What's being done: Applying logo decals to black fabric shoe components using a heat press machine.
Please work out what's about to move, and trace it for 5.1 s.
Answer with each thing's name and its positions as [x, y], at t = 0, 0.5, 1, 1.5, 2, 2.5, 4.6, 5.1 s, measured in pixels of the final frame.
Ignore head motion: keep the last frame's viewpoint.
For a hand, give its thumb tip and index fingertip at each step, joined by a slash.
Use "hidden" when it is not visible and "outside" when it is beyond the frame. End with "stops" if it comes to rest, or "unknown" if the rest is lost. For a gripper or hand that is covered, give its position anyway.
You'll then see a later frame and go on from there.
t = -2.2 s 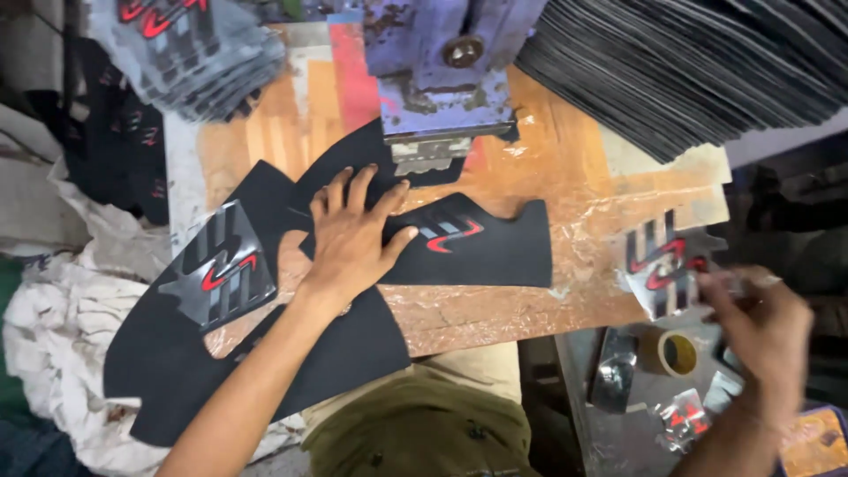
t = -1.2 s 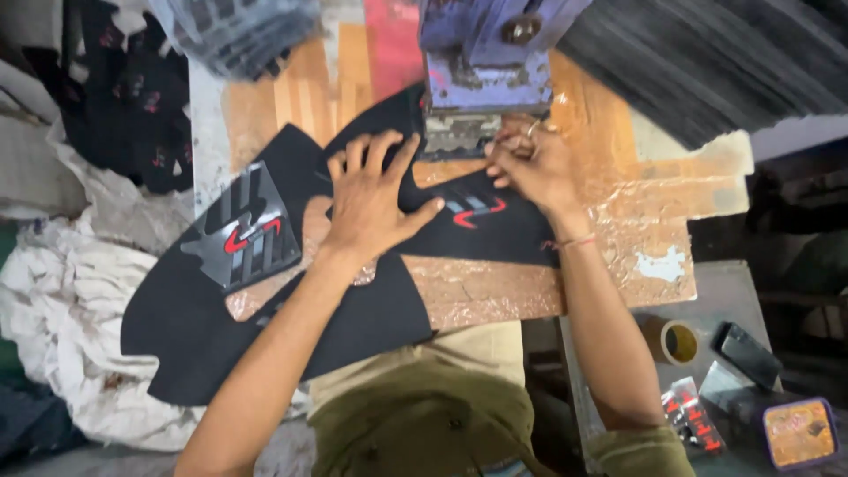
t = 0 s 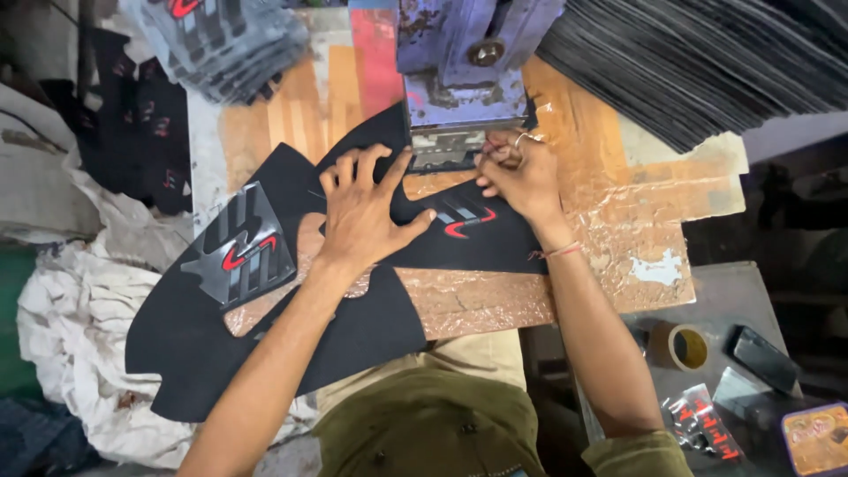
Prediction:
black fabric shoe upper: [199, 351] [196, 381] [294, 371] [296, 361] [133, 219] hidden hidden hidden
black fabric shoe upper: [417, 219] [378, 240] [378, 240] [378, 240] [378, 240] [392, 220] [215, 261] [192, 336]
clear logo decal sheet: [242, 249] [190, 283] [314, 273] [578, 391] hidden hidden hidden hidden
clear logo decal sheet: hidden hidden hidden hidden hidden outside [625, 214] [625, 214]
left hand: [429, 213]/[406, 148] [189, 267]/[166, 246] [316, 238]/[312, 207] [326, 246]/[313, 204] [103, 276]/[116, 268] [229, 32]/outside [363, 226]/[330, 150] [435, 245]/[398, 164]
right hand: [479, 155]/[485, 133] [516, 259]/[514, 247] [338, 225]/[335, 215] [540, 394]/[531, 387] [439, 369]/[430, 353] [539, 251]/[544, 240] unknown

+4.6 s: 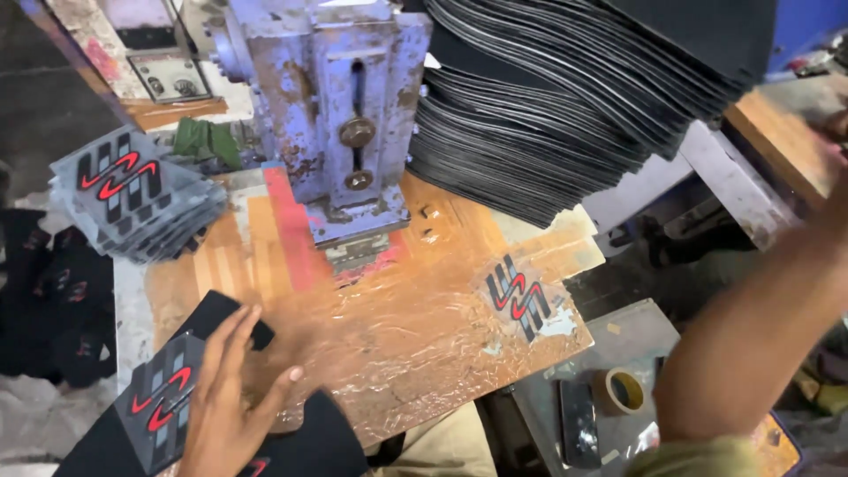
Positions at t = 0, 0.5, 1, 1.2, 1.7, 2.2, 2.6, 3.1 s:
black fabric shoe upper: [139, 444] outside stops
black fabric shoe upper: hidden [370, 386] [373, 390] [371, 372] [346, 330] [354, 337] [352, 342] [351, 345]
clear logo decal sheet: [518, 298] [518, 298] [518, 298] [518, 298] [518, 298] [507, 304] [493, 313] [365, 273]
left hand: [293, 368]/[254, 306] [367, 368]/[321, 303] [374, 374]/[331, 307] [371, 343]/[314, 290] [345, 293]/[291, 249] [348, 319]/[333, 283] [353, 338]/[342, 297] [351, 334]/[329, 297]

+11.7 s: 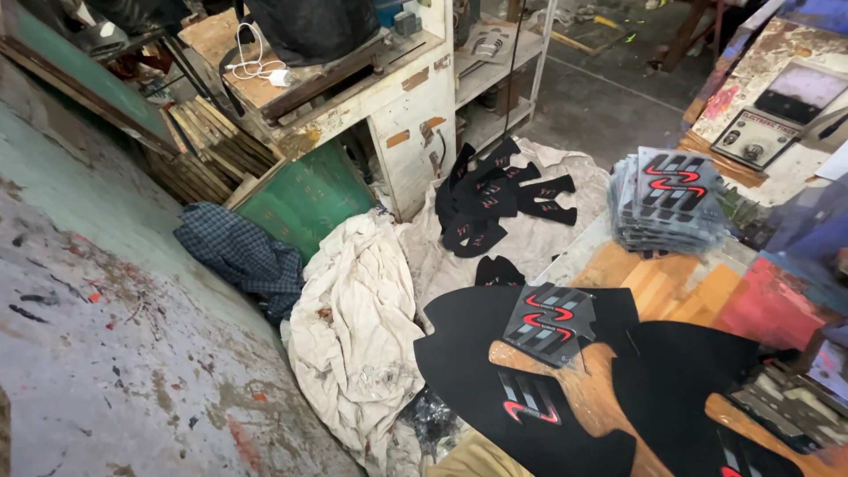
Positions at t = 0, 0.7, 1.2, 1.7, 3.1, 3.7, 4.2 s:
black fabric shoe upper: [480, 351] [480, 351] [480, 351] [480, 351] [526, 388] [379, 243] hidden
clear logo decal sheet: [549, 323] [549, 323] [549, 323] [549, 323] [587, 447] outside outside

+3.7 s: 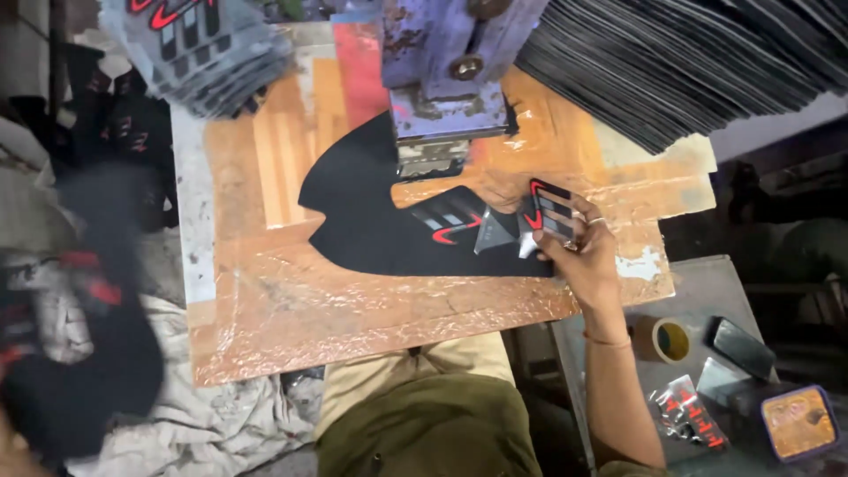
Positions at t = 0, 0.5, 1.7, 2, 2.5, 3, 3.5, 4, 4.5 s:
black fabric shoe upper: [391, 225] [391, 225] [313, 306] [293, 346] [226, 339] [200, 359] [208, 367] stops
black fabric shoe upper: hidden hidden hidden hidden hidden hidden [421, 269] [405, 214] [417, 226]
clear logo decal sheet: [537, 219] [613, 205] [595, 227] [611, 239] [627, 229] [627, 229] [627, 229] [627, 229] [619, 220]
clear logo decal sheet: hidden hidden [324, 198] [279, 246] [235, 249] [183, 290] [212, 273] stops
left hand: [42, 341]/[40, 334] [282, 253]/[245, 201] [297, 216]/[273, 204] [244, 286]/[229, 248] [201, 271]/[196, 254] [286, 249]/[243, 175] [429, 254]/[382, 174] [404, 170]/[354, 116] [411, 204]/[393, 160]
right hand: [544, 232]/[566, 199] [607, 205]/[634, 163] [632, 213]/[634, 205] [639, 225]/[644, 212] outside unknown

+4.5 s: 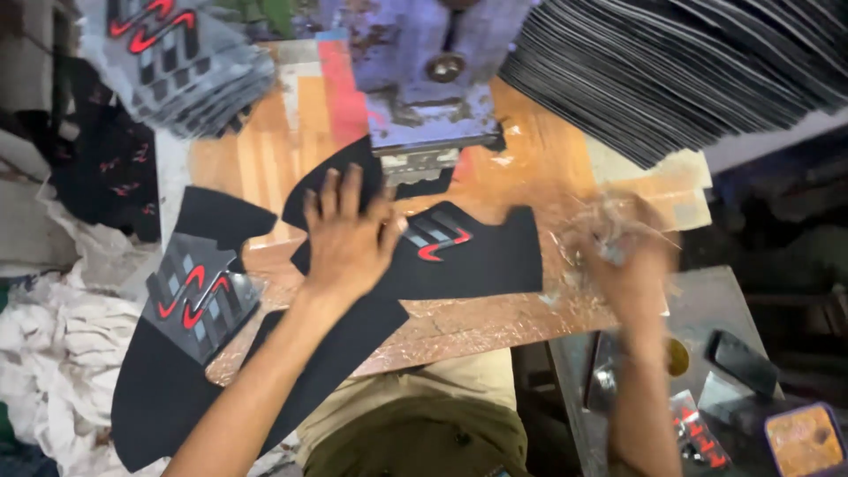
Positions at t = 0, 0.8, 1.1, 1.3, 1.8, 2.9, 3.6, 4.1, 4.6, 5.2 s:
black fabric shoe upper: [192, 397] [192, 397] [192, 397] [192, 397] [192, 397] [211, 423] [240, 459] [298, 411] hidden hidden
black fabric shoe upper: [404, 245] [382, 252] [383, 251] [386, 254] [376, 258] [366, 271] [366, 271] [366, 271] [366, 271] [375, 251]
clear logo decal sheet: [610, 241] [397, 183] [405, 169] [407, 174] [395, 182] hidden hidden hidden hidden hidden
clear logo decal sheet: [196, 297] [196, 297] [196, 297] [196, 297] [196, 297] [215, 315] [241, 354] [488, 327] [527, 225] [567, 236]
left hand: [400, 221]/[381, 177] [397, 243]/[384, 200] [397, 240]/[384, 199] [398, 240]/[373, 196] [398, 245]/[369, 193] [215, 271]/[157, 245] [213, 314]/[234, 321] [293, 362]/[221, 311] unknown
right hand: [570, 237]/[599, 229] [443, 185]/[439, 171] [457, 183]/[462, 159] [452, 184]/[462, 156] [445, 185]/[450, 164] [489, 272]/[494, 265] [268, 317]/[256, 301] [523, 350]/[527, 353] [564, 244]/[572, 212] [562, 237]/[574, 219]

